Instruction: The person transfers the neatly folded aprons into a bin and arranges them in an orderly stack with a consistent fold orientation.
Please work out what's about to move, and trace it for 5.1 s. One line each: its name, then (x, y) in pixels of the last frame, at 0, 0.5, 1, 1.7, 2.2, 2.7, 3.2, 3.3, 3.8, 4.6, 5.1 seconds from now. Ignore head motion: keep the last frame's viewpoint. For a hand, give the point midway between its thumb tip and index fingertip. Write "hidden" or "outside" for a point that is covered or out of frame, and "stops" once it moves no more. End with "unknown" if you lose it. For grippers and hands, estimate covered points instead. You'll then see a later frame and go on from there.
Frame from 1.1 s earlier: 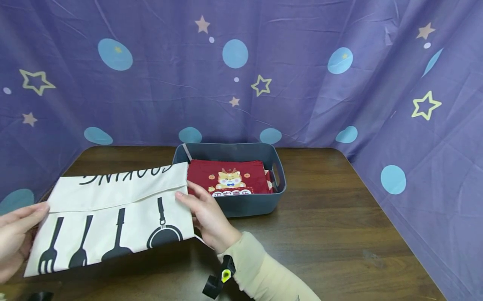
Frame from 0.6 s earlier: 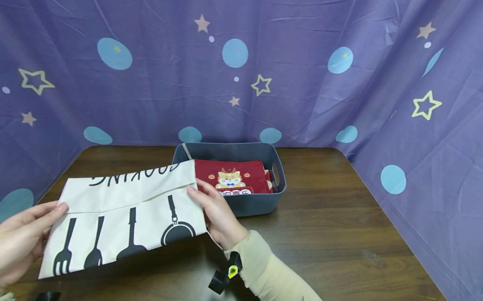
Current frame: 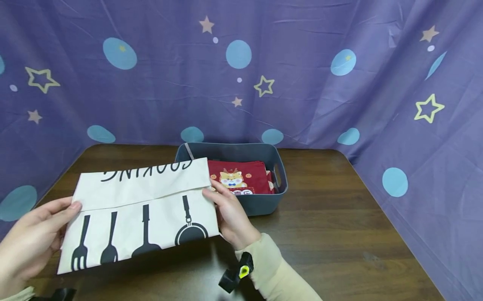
folded white apron with black utensil print: (141, 214) (151, 213) (162, 208) (175, 203) (182, 200) (187, 200) (193, 200) (195, 199) (203, 198) (217, 200) (222, 200)
left hand: (80, 202) (90, 202) (101, 197) (115, 190) (122, 186) (129, 185) (135, 184) (137, 183) (145, 180) (161, 183) (166, 182)
right hand: (199, 183) (209, 184) (217, 180) (228, 178) (232, 174) (238, 176) (243, 178) (244, 178) (251, 179) (259, 181) (263, 184)

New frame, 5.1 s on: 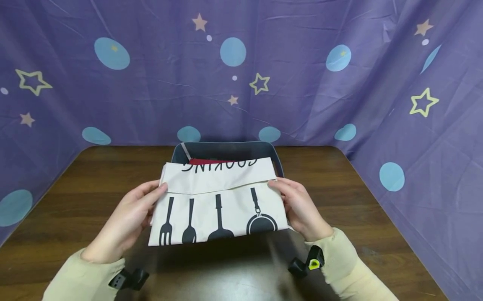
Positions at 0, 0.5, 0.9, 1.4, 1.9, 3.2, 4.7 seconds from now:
folded white apron with black utensil print: (219, 200) (220, 196) (221, 192) (222, 186) (225, 179) (223, 166) (226, 163)
left hand: (163, 183) (165, 179) (167, 177) (169, 173) (173, 170) (172, 153) (171, 138)
right hand: (260, 182) (262, 179) (264, 177) (266, 171) (267, 166) (265, 149) (261, 145)

